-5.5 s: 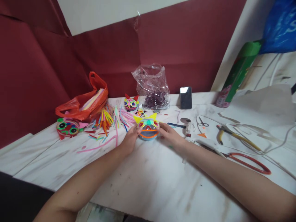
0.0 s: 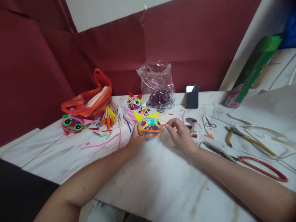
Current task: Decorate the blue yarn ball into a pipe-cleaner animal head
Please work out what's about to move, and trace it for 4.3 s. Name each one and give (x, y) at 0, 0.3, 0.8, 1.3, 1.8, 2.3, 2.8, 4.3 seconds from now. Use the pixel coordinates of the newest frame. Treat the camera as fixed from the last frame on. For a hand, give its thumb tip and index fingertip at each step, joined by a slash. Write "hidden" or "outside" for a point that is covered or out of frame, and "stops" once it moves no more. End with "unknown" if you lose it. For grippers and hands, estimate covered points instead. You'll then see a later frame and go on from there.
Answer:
left hand: (153, 135)/(143, 121) (149, 134)/(143, 119) (145, 127)/(142, 125) (138, 124)/(136, 127) (140, 128)/(138, 130) (143, 125)/(147, 128) (147, 133)/(146, 122) (154, 140)/(147, 125)
right hand: (165, 125)/(166, 128) (162, 126)/(163, 123) (162, 132)/(162, 123) (175, 121)/(176, 119) (174, 121)/(174, 121) (165, 123)/(164, 127) (164, 122)/(163, 124) (157, 135)/(155, 125)

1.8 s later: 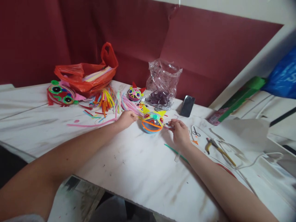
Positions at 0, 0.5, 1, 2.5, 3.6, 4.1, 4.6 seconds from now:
left hand: (139, 119)/(136, 121) (144, 117)/(145, 121) (147, 125)/(147, 115) (151, 133)/(146, 118) stops
right hand: (173, 121)/(173, 121) (164, 121)/(162, 124) (166, 119)/(163, 121) (156, 129)/(156, 120) (156, 127)/(156, 119) (156, 127)/(157, 120) (160, 123)/(159, 120)

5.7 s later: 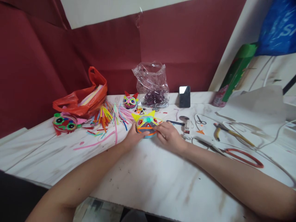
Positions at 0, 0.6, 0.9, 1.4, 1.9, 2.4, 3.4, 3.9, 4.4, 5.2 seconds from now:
blue yarn animal head with yellow ears: (147, 126) (147, 126) (146, 126) (147, 126) (149, 126) (151, 125) (151, 125) (152, 131) (157, 120) (148, 127)
left hand: (150, 132)/(142, 123) (150, 132)/(142, 123) (151, 133)/(142, 124) (147, 130)/(143, 123) (148, 132)/(141, 120) (147, 133)/(142, 122) (144, 126)/(142, 123) (143, 122)/(141, 121) (146, 108)/(142, 108) (134, 120)/(132, 120)
right hand: (157, 131)/(152, 130) (158, 130)/(150, 125) (154, 134)/(147, 129) (160, 121)/(160, 125) (157, 121)/(155, 127) (161, 121)/(157, 124) (162, 118)/(160, 124) (158, 122)/(159, 122) (171, 106)/(170, 108) (159, 120)/(161, 121)

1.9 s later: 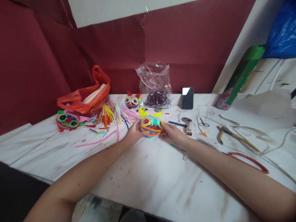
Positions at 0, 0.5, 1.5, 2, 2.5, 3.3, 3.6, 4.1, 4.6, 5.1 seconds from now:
blue yarn animal head with yellow ears: (151, 126) (153, 125) (153, 125) (154, 132) (160, 121) (150, 127) (150, 128) (150, 128) (146, 125) (149, 129)
left hand: (150, 132)/(144, 120) (149, 133)/(144, 122) (146, 126)/(144, 123) (145, 122)/(144, 121) (150, 108)/(145, 108) (136, 119)/(134, 120) (123, 118)/(121, 121) (134, 121)/(135, 125) (147, 138)/(137, 118) (145, 135)/(138, 122)
right hand: (159, 122)/(157, 128) (163, 121)/(159, 125) (165, 119)/(162, 124) (161, 122)/(161, 122) (175, 107)/(173, 109) (162, 121)/(163, 121) (170, 120)/(168, 120) (163, 121)/(160, 121) (156, 137)/(156, 119) (156, 130)/(153, 125)

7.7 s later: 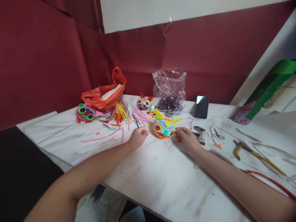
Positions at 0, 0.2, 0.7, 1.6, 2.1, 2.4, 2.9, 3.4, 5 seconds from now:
blue yarn animal head with yellow ears: (164, 128) (164, 128) (164, 128) (164, 128) (164, 129) (163, 128) (163, 128) (164, 128) (147, 125)
left hand: (149, 133)/(147, 136) (148, 132)/(146, 137) (146, 132)/(148, 134) (148, 133)/(148, 137) (152, 136)/(149, 139) (151, 134)/(148, 137) (149, 134)/(147, 135) (152, 137)/(149, 138) (150, 133)/(139, 119)
right hand: (175, 129)/(177, 131) (176, 129)/(177, 130) (175, 128)/(177, 131) (174, 129)/(176, 132) (175, 129)/(176, 131) (176, 129)/(176, 130) (176, 129)/(176, 130) (175, 129)/(176, 130) (170, 121)/(167, 121)

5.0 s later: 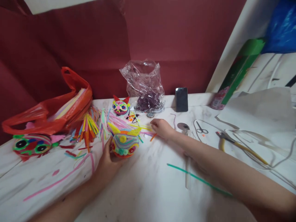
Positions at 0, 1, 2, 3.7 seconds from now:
blue yarn animal head with yellow ears: (124, 144) (128, 145) (128, 147) (140, 138)

